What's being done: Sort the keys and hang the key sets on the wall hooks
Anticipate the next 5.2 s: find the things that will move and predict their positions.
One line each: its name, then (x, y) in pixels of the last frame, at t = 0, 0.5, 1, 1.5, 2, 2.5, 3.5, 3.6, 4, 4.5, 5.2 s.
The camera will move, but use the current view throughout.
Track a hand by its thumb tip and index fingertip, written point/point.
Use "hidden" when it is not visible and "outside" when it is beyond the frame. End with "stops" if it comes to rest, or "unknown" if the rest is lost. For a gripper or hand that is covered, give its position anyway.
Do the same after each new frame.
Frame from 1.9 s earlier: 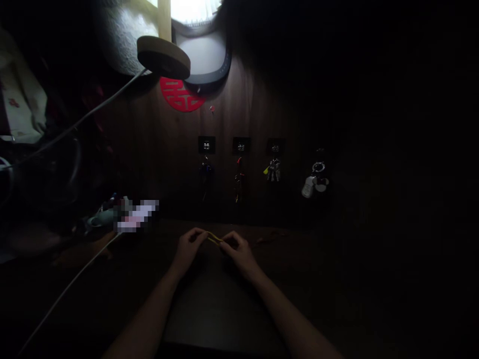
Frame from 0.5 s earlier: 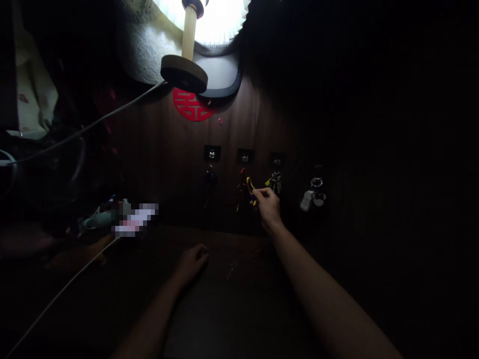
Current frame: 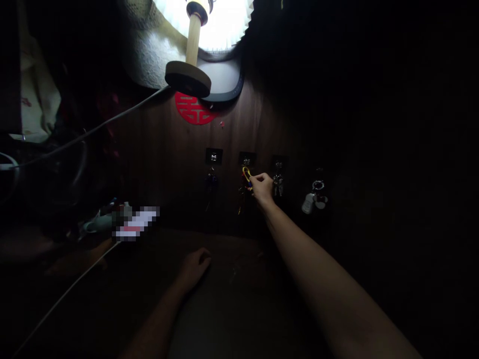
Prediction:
left hand: (209, 259)/(212, 259) (209, 259)/(212, 259) (209, 260)/(213, 258) (209, 259)/(213, 259) (209, 259)/(212, 259) (210, 260)/(213, 259) (215, 260)/(217, 259) (216, 260)/(218, 259) (223, 265)/(226, 258) (230, 269)/(232, 269) (231, 262)/(230, 262)
right hand: (251, 178)/(254, 179) (247, 185)/(250, 188) (250, 183)/(247, 175) (245, 191)/(242, 175) (252, 214)/(242, 196) (266, 243)/(256, 226) (251, 259)/(250, 254) (251, 259)/(249, 256) (240, 259)/(237, 260) (241, 259)/(235, 257) (246, 251)/(241, 248)

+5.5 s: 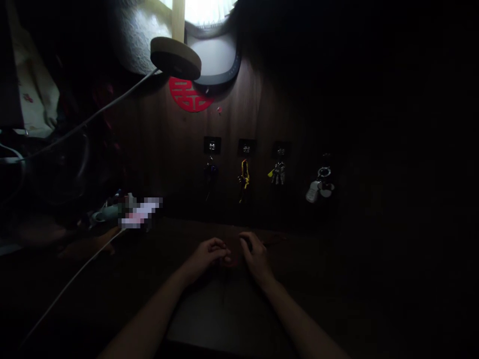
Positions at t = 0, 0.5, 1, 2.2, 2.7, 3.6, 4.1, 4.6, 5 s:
key with red cord: (226, 256) (220, 253) (222, 248) (224, 248) (226, 250) (228, 245) (222, 240) (229, 239) (231, 239)
left hand: (229, 251)/(225, 248) (220, 241)/(215, 239) (219, 241)/(218, 238) (225, 244)/(230, 243) (224, 243)/(225, 243) (225, 244)/(227, 244) (218, 236)/(220, 223) (224, 244)/(228, 231) (224, 242)/(225, 224)
right hand: (244, 240)/(238, 237) (218, 271)/(219, 253) (233, 254)/(226, 243) (233, 250)/(228, 239) (237, 248)/(232, 246) (233, 244)/(232, 246) (224, 250)/(219, 253) (224, 250)/(219, 241) (234, 241)/(234, 242)

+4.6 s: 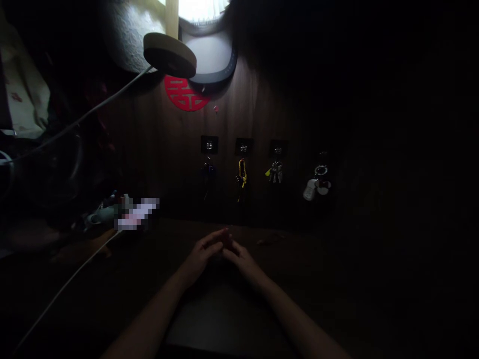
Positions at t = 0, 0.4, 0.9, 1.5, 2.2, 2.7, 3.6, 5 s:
key with red cord: (227, 239) (230, 239) (235, 235) (249, 168) (243, 172) stops
key with brown cord: (271, 239) (271, 239) (271, 239) hidden hidden hidden (274, 239) (231, 246)
left hand: (222, 244)/(226, 231) (222, 243)/(223, 224) (216, 238)/(220, 234) (214, 241)/(217, 237) (214, 243)/(217, 238) (214, 244)/(218, 239) (218, 246)/(220, 244) (227, 252)/(228, 239)
right hand: (222, 251)/(218, 241) (232, 241)/(233, 242) (240, 233)/(239, 241) (252, 167)/(250, 172) (242, 179)/(239, 184) (236, 206)/(236, 200) (285, 234)/(282, 231) (237, 246)/(234, 230)

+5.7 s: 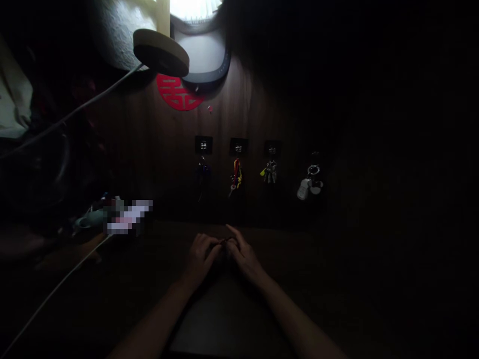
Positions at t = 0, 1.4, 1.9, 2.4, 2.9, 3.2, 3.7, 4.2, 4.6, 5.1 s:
key with brown cord: (225, 243) (234, 239) (236, 214) (240, 171) (239, 165) (238, 168) stops
left hand: (219, 246)/(220, 246) (207, 239)/(211, 238) (208, 240)/(212, 240) (208, 239)/(211, 239) (208, 239)/(211, 239) (208, 240)/(212, 240) (209, 240)/(213, 241) (209, 240)/(212, 241) (209, 242)/(212, 242) (213, 246)/(217, 249)
right hand: (229, 242)/(226, 226) (239, 234)/(237, 237) (239, 207)/(237, 209) (239, 158)/(238, 162) (241, 155)/(240, 158) (240, 162)/(239, 165) (241, 187)/(241, 183) (243, 213)/(241, 209) (250, 245)/(245, 242) (250, 260)/(244, 259)

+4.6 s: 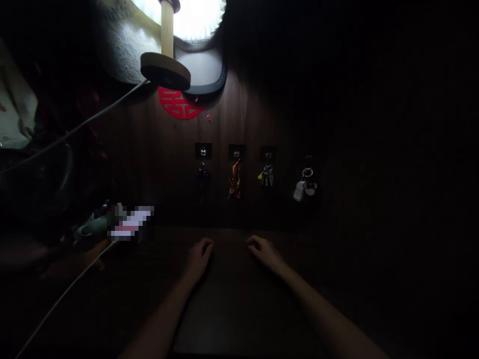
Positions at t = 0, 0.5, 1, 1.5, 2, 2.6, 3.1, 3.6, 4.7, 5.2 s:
left hand: (211, 245)/(214, 245) (216, 249)/(219, 252) (221, 258)/(221, 265) (226, 265)/(222, 282) (227, 269)/(222, 284) (234, 272)/(224, 291) (212, 240)/(208, 267) (154, 247)/(165, 224) (181, 228)/(184, 204) (208, 214)/(206, 219)
right hand: (251, 247)/(246, 244) (252, 261)/(245, 261) (251, 262)/(245, 262) (247, 266)/(240, 267) (243, 264)/(236, 264) (244, 259)/(238, 259) (246, 260)/(243, 262) (342, 238)/(322, 207) (271, 214)/(265, 200) (231, 251)/(229, 254)

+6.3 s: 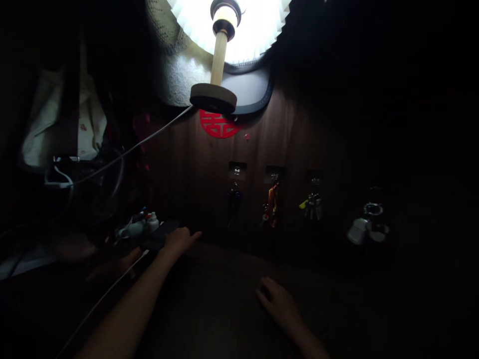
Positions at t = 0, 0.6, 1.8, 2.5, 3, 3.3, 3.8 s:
keys with blue fobs: (235, 195) (234, 197) (235, 190) (221, 271) (225, 280) (229, 281) (237, 288)
left hand: (201, 232)/(189, 241) (232, 202)/(215, 191) (239, 189)/(238, 190) (227, 281)/(228, 272) (211, 275)/(220, 266) (219, 285)/(228, 275) (218, 283)/(223, 275)
right hand: (258, 291)/(258, 293) (259, 291)/(255, 288) (249, 189)/(241, 174) (254, 277)/(242, 255) (257, 300)/(246, 280) (241, 304)/(231, 285) (262, 289)/(255, 286)

